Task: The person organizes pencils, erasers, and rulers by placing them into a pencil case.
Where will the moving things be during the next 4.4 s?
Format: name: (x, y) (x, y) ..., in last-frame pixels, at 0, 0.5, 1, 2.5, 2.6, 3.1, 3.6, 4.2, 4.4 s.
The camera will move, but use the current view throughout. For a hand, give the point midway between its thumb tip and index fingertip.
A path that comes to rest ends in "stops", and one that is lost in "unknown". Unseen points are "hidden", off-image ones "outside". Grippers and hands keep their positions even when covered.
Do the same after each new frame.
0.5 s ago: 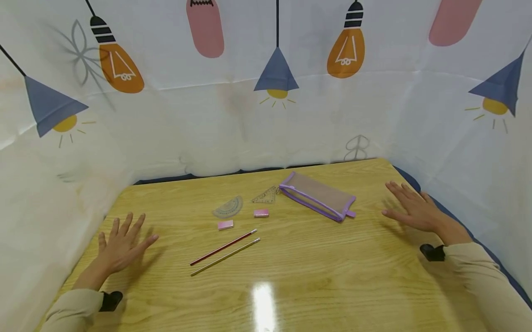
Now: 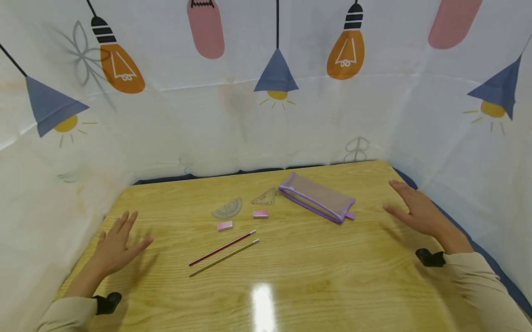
left hand: (139, 226) (139, 228) (145, 229) (190, 242) (192, 243) (203, 250) (209, 258) (214, 263) (216, 266)
right hand: (393, 196) (388, 196) (374, 199) (346, 206) (344, 207) (342, 209) (339, 211) stops

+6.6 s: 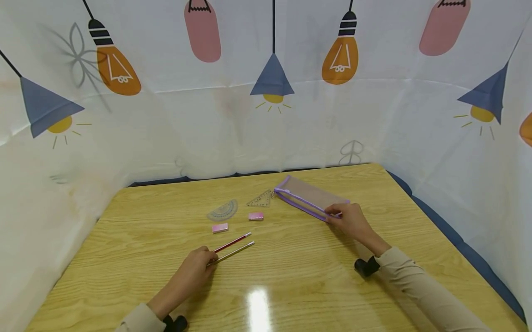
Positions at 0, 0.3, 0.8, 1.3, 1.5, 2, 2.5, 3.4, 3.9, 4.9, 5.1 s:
gold pencil: (220, 260) (220, 260) (221, 262) (221, 259) (223, 258) (225, 256) (227, 250) (235, 243) (237, 240) (246, 234) (249, 232)
left hand: (216, 269) (216, 269) (216, 269) (216, 267) (216, 266) (219, 263) (223, 256) (230, 247) (234, 244) (244, 240) (246, 238)
right hand: (327, 218) (329, 217) (332, 217) (333, 216) (333, 215) (332, 213) (334, 212) stops

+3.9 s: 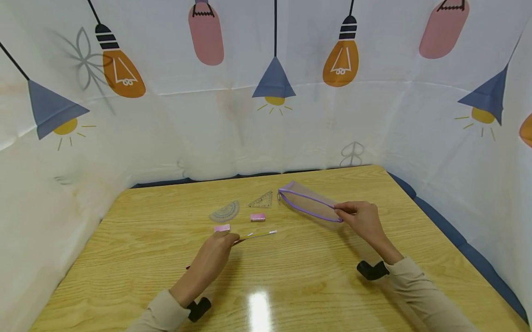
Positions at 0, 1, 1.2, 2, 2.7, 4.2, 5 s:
gold pencil: (239, 240) (248, 234) (251, 232) (264, 228) (280, 222) (296, 223) (303, 223)
left hand: (236, 244) (246, 240) (248, 239) (262, 232) (275, 225) (291, 224) (296, 222)

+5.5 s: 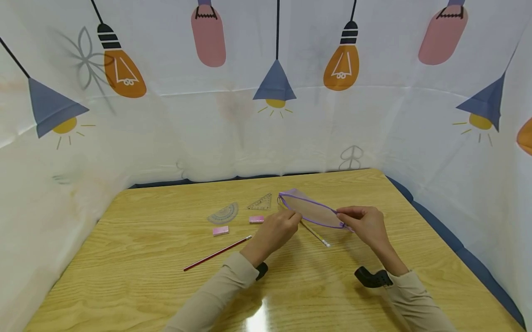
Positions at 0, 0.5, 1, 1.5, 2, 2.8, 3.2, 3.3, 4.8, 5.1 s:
gold pencil: (303, 223) (306, 220) (307, 218) (308, 217) (309, 217) (312, 218) stops
left hand: (297, 223) (300, 219) (302, 216) (304, 216) (305, 216) (307, 215) (307, 215) (307, 215) (311, 218) (311, 217)

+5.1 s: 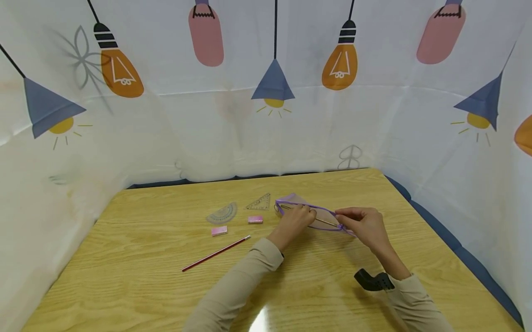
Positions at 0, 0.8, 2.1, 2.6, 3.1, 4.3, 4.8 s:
left hand: (310, 217) (310, 217) (307, 215) (303, 214) (296, 218) (270, 219) (255, 222)
right hand: (339, 217) (340, 218) (341, 215) (339, 213) (339, 211) (337, 207) (337, 206)

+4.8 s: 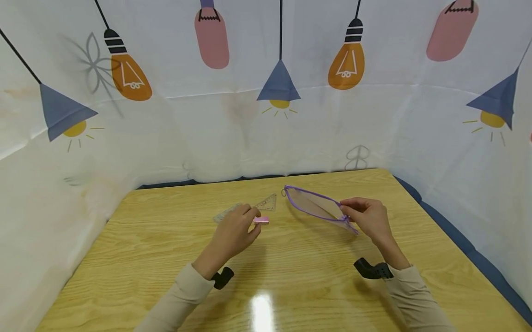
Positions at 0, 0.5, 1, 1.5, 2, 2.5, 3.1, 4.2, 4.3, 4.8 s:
left hand: (260, 223) (244, 228) (237, 235) (234, 241) (230, 246) stops

